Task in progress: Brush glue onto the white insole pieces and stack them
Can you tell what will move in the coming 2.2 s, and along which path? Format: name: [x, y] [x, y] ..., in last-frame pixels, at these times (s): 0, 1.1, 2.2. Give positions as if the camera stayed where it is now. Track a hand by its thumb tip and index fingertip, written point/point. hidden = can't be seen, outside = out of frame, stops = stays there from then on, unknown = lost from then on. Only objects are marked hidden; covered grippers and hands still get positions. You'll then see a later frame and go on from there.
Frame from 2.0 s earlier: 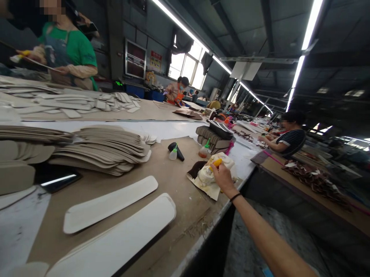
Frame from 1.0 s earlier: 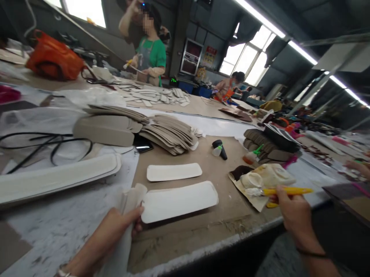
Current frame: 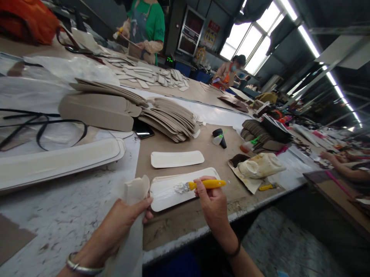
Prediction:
yellow-handled glue brush: [201, 185] [210, 204] hidden
bundle of thin white strips: [133, 223] [136, 204] hidden
right hand: [197, 180]/[197, 182] [207, 200]/[203, 195] unknown

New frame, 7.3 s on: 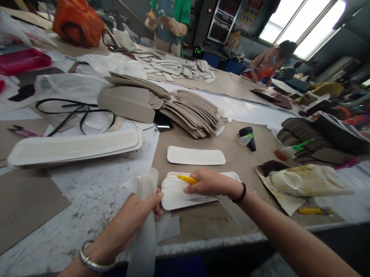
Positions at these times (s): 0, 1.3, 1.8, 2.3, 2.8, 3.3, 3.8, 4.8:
yellow-handled glue brush: [191, 181] [231, 179] [233, 177] [253, 190] [252, 214] [251, 231] [247, 201] [252, 204]
bundle of thin white strips: [145, 223] hidden hidden hidden [126, 234] [125, 221] [133, 197] [143, 193]
white insole piece: [197, 192] [197, 192] [197, 192] [194, 194] [193, 202] [188, 204] [193, 180] [191, 177]
thin translucent white strip: [211, 194] [192, 191] [190, 194] [191, 191] [193, 199] [188, 201] [193, 178] [191, 175]
right hand: [186, 191]/[193, 194] [231, 181]/[233, 183] [231, 179]/[234, 179] [242, 185]/[242, 194] [232, 193]/[240, 203] [240, 196]/[240, 204] [233, 179]/[238, 190] [244, 170]/[243, 185]

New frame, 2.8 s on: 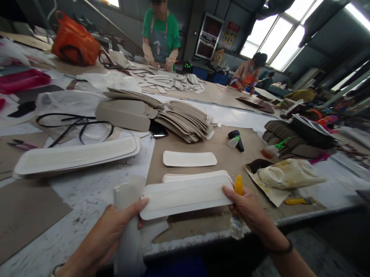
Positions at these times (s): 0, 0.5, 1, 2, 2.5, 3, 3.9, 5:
yellow-handled glue brush: [238, 202] [237, 215] [234, 191] [237, 192] [236, 151] [197, 186] [236, 189] [213, 205]
bundle of thin white strips: [128, 227] [127, 217] [134, 194] [142, 191] [145, 190] [150, 210] [149, 200] [147, 234]
white insole piece: [187, 196] [183, 198] [186, 177] [185, 175] [187, 162] stops
thin translucent white strip: [187, 195] [183, 197] [186, 176] [184, 174] [187, 161] stops
left hand: [150, 196]/[145, 208] [145, 199]/[138, 208] [147, 171]/[149, 188] unknown
right hand: [220, 185]/[229, 195] [226, 186]/[228, 195] [220, 173]/[227, 184] [227, 164]/[230, 178] [223, 148]/[226, 158] [197, 173]/[196, 181] [229, 183]/[225, 184] [200, 187]/[203, 190]

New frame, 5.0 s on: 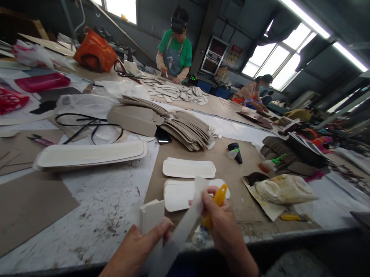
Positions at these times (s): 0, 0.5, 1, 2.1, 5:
yellow-handled glue brush: [213, 209] [199, 190] [176, 189] [207, 194] [236, 190]
bundle of thin white strips: [151, 231] [151, 223] [149, 217] [153, 212] [152, 200]
thin translucent white strip: [184, 227] [193, 204] [187, 198] [196, 199] [192, 197]
left hand: [172, 215]/[170, 231] [173, 196]/[167, 202] [171, 195]/[165, 207] [172, 194]/[164, 208] [166, 199]/[156, 214]
right hand: [202, 191]/[204, 195] [190, 192]/[192, 198] [175, 192]/[176, 190] [203, 197]/[206, 200] [230, 188]/[229, 192]

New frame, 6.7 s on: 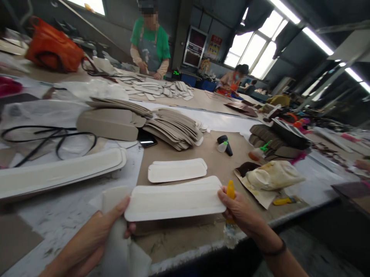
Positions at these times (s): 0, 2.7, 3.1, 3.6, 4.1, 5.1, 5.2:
yellow-handled glue brush: [230, 208] [254, 193] [188, 198] [211, 191] [207, 206] [164, 216] [164, 215]
bundle of thin white strips: [117, 235] [135, 220] [124, 239] [126, 228] [132, 223] [123, 256] [121, 256]
white insole piece: [176, 202] [171, 172] stops
thin translucent white strip: [176, 201] [171, 171] stops
left hand: [134, 197]/[135, 214] [153, 205]/[145, 226] [151, 205]/[146, 222] [150, 204]/[142, 227] [149, 207]/[142, 232] [148, 232]/[152, 236] [148, 229]/[151, 232]
right hand: [217, 190]/[221, 199] [251, 181]/[250, 188] [184, 187]/[188, 192] [208, 186]/[209, 190] [202, 201]/[197, 203] [140, 219]/[150, 227] [137, 222]/[150, 226]

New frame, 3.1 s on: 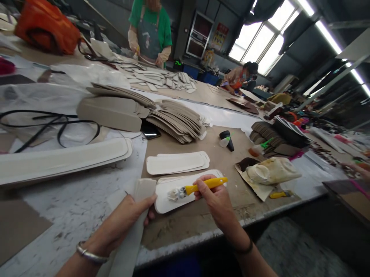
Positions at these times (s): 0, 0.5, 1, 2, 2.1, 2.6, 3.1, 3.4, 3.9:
yellow-handled glue brush: [197, 188] [217, 183] [214, 196] [176, 204] [176, 203] [200, 213] [175, 186] [168, 188] [169, 186]
bundle of thin white strips: [136, 223] [137, 214] [141, 209] [138, 238] [137, 237] [150, 241] [139, 226] [140, 221] [139, 221]
thin translucent white strip: hidden hidden hidden hidden hidden [176, 231] [192, 205] [191, 202] [188, 200]
left hand: [160, 194]/[155, 209] [159, 193]/[152, 213] [156, 195]/[150, 218] [161, 217]/[163, 221] [162, 214]/[162, 218] [169, 227]/[165, 243] [162, 198]/[155, 210] [162, 197]/[157, 206] [164, 193]/[157, 204]
right hand: [195, 178]/[196, 183] [214, 178]/[214, 182] [209, 192]/[205, 193] [154, 205]/[162, 213] [151, 208]/[162, 212] [189, 194]/[191, 199] [169, 196]/[176, 196] [167, 197]/[168, 193] [163, 195]/[164, 191]

